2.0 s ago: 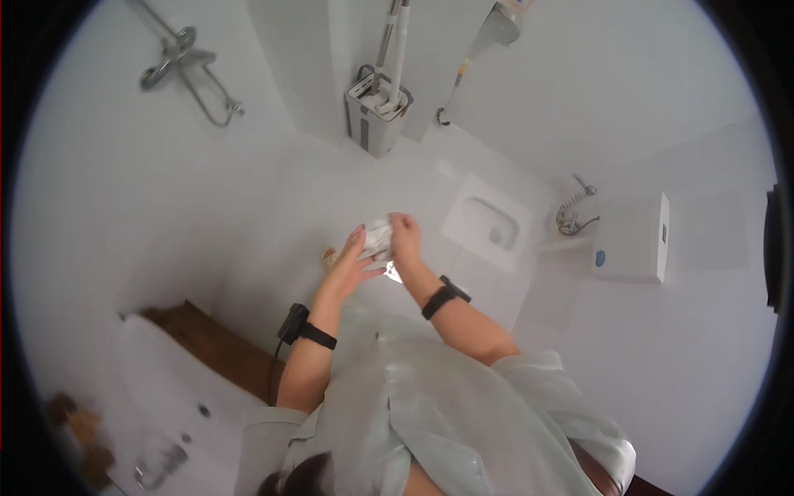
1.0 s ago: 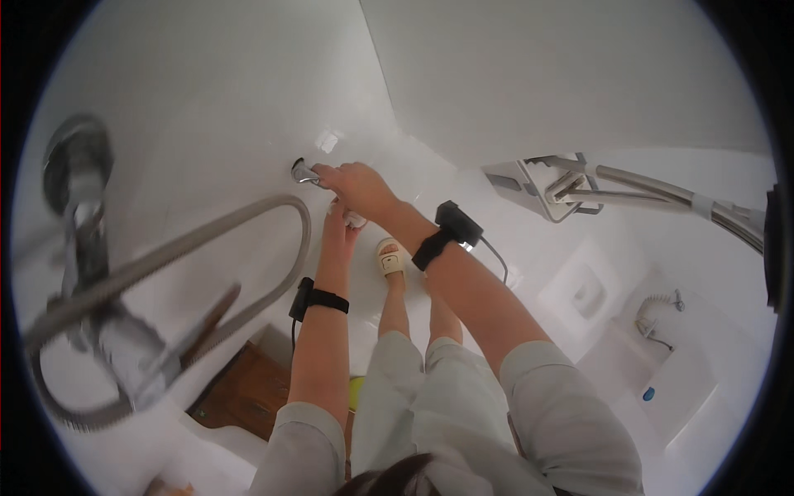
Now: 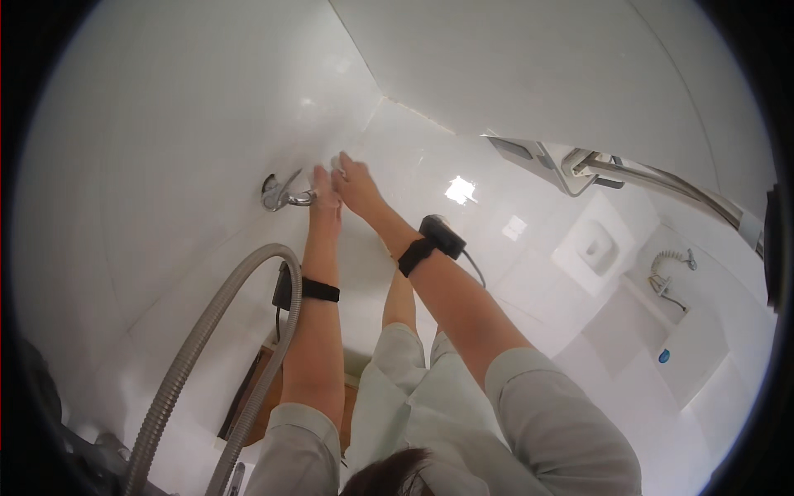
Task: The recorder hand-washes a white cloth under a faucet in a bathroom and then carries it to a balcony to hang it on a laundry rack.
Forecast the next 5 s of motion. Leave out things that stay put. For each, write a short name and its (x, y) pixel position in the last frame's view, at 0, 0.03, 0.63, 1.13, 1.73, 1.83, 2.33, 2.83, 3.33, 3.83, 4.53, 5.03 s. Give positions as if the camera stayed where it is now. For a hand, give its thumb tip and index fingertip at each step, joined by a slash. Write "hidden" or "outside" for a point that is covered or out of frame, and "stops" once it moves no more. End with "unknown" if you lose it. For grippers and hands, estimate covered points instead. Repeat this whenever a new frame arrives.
white cloth: (335, 167) (323, 171) (307, 178) (310, 177) (314, 189) (312, 203) (314, 249) (319, 299) (326, 351) (344, 358) (378, 368) (585, 489)
left hand: (297, 177)/(306, 172) (305, 172)/(319, 168) (290, 186)/(306, 180) (299, 176)/(313, 173) (311, 185)/(317, 180) (300, 189)/(307, 179) (372, 238)/(376, 232) (377, 253)/(368, 246) (342, 374)/(336, 361) (349, 373)/(352, 366) (400, 387)/(394, 374) outside/(580, 463)
right hand: (316, 178)/(330, 151) (319, 180)/(331, 154) (305, 223)/(304, 207) (305, 207)/(302, 201) (305, 183)/(303, 183) (297, 185)/(298, 183) (332, 204)/(342, 219) (319, 229)/(333, 202) (342, 343)/(336, 270) unknown

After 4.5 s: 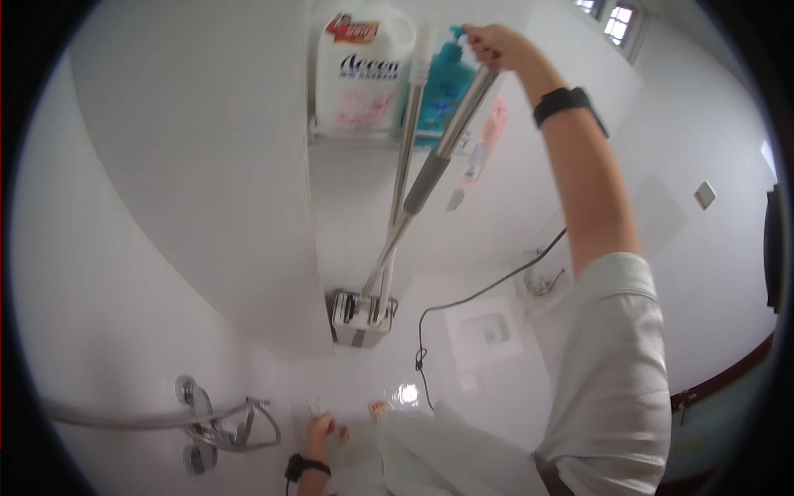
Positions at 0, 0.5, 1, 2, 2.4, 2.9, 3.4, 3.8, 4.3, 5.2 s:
white cloth: (316, 408) (326, 353) (344, 361) (304, 404) (310, 394) (312, 378) (315, 390) (292, 390) (269, 389) (291, 382)
left hand: (330, 413)/(328, 413) (317, 362)/(320, 350) (338, 368)/(341, 349) (293, 398)/(301, 394) (297, 391)/(302, 386) (318, 391)/(319, 383) (309, 385)/(314, 381) (281, 382)/(280, 378) (267, 392)/(272, 387) (280, 375)/(284, 374)
right hand: (462, 26)/(471, 39) (486, 241)/(478, 261) (345, 335)/(341, 328) (290, 401)/(298, 397) (308, 391)/(302, 380) (309, 375)/(311, 377) (301, 372)/(304, 368) (258, 378)/(259, 375) (268, 390)/(272, 387) (278, 371)/(280, 371)

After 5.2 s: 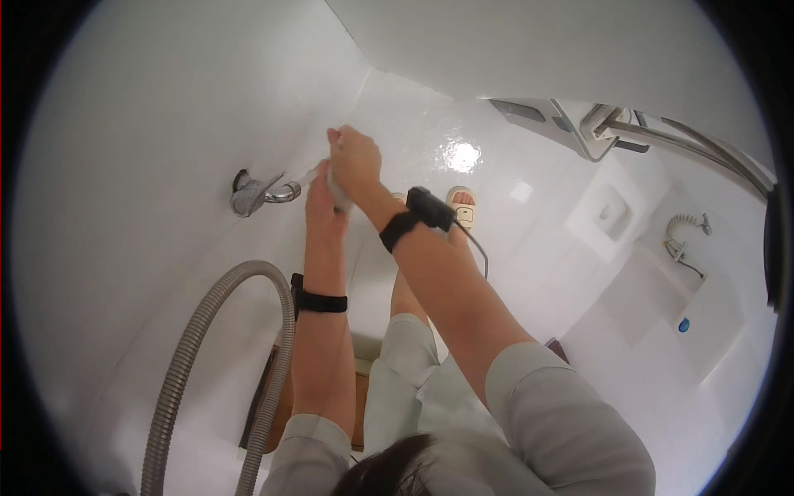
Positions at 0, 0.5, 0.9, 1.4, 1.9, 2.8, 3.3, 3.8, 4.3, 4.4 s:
white cloth: (339, 193) (280, 183) (295, 160) (285, 204) (314, 198) (318, 162) (326, 144) (337, 144) (336, 191) (317, 173)
left hand: (319, 167)/(328, 162) (282, 181)/(294, 177) (288, 184)/(289, 174) (284, 193)/(295, 180) (304, 176)/(314, 175) (300, 171)/(317, 154) (316, 134)/(337, 133) (305, 163)/(323, 153) (323, 172)/(331, 162) (291, 179)/(294, 170)
right hand: (319, 159)/(323, 159) (275, 211)/(276, 214) (297, 165)/(314, 149) (287, 202)/(292, 188) (310, 168)/(316, 171) (309, 162)/(317, 150) (304, 183)/(307, 163) (314, 168)/(315, 156) (341, 151)/(350, 151) (337, 160)/(340, 162)

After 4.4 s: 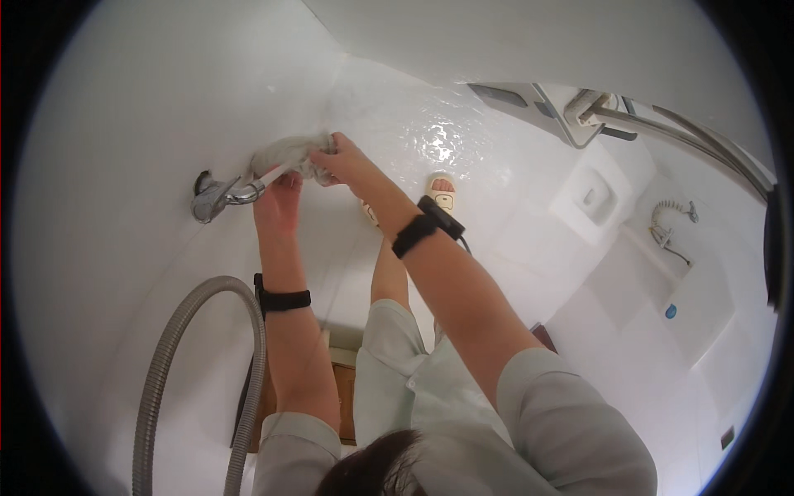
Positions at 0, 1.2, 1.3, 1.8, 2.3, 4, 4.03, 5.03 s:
white cloth: (295, 156) (279, 161) (277, 158) (321, 186) (329, 142) (298, 156) (289, 164) (273, 155)
left hand: (268, 163)/(271, 153) (282, 159)/(295, 147) (267, 169)/(279, 155) (312, 164)/(323, 158) (282, 156)/(277, 148) (289, 159)/(298, 154) (282, 164)/(290, 158) (281, 155)/(296, 147)
right hand: (316, 141)/(321, 144) (284, 170)/(290, 161) (265, 200)/(272, 190) (295, 143)/(310, 139) (343, 136)/(349, 132) (278, 191)/(282, 173) (273, 198)/(277, 180) (267, 173)/(278, 164)

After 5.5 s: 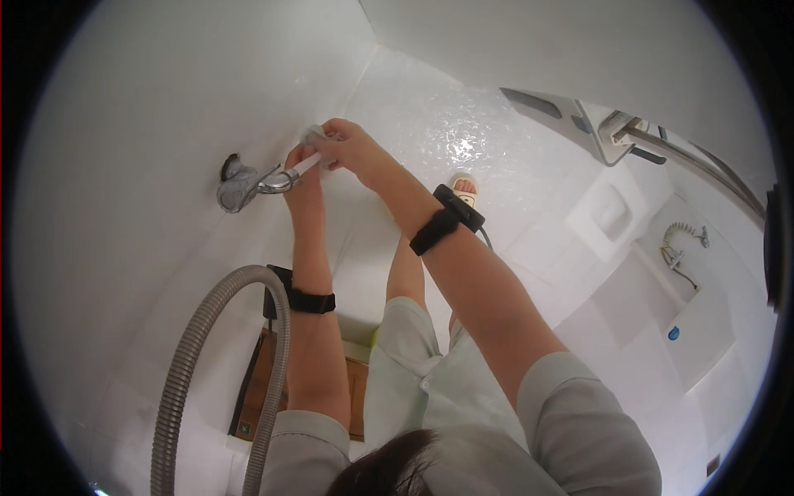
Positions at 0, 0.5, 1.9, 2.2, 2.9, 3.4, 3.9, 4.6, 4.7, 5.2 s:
white cloth: (316, 141) (334, 135) (322, 140) (329, 148) (315, 163) (333, 130) (324, 147) (326, 159) (328, 173) (331, 187)
left hand: (313, 150)/(307, 143) (307, 146)/(310, 142) (312, 152)/(311, 146) (318, 152)/(317, 145) (302, 160)/(314, 149) (303, 153)/(306, 146) (299, 167)/(299, 159) (309, 163)/(305, 163) (318, 158)/(315, 157) (318, 162)/(320, 158)
right hand: (316, 135)/(317, 142) (353, 138)/(355, 126) (323, 137)/(322, 140) (340, 137)/(339, 129) (290, 202)/(289, 188) (320, 149)/(312, 140) (332, 150)/(328, 129) (342, 144)/(337, 138) (336, 158)/(329, 157) (336, 166)/(325, 162)

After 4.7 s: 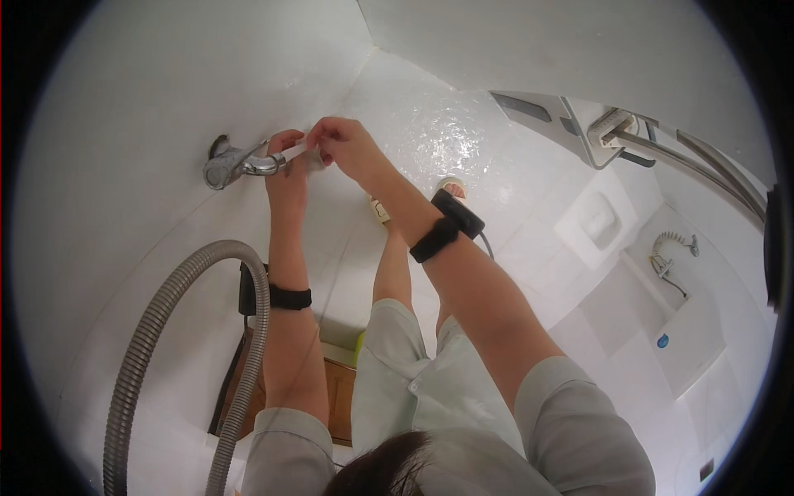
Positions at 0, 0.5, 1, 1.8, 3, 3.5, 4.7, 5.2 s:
white cloth: (313, 159) (315, 172) (320, 168) (324, 131) (351, 154) (325, 146) hidden (326, 126)
left hand: (304, 143)/(300, 142) (303, 147)/(306, 143) (309, 143)/(314, 138) (321, 149)/(321, 131) (336, 125)/(353, 115) (298, 127)/(310, 121) (299, 139)/(316, 129) (306, 131)/(325, 121)
right hand: (322, 143)/(314, 142) (321, 151)/(309, 147) (322, 144)/(314, 143) (312, 130)/(317, 119) (335, 108)/(345, 103) (325, 105)/(343, 99) (297, 146)/(308, 139) (300, 163)/(304, 149)

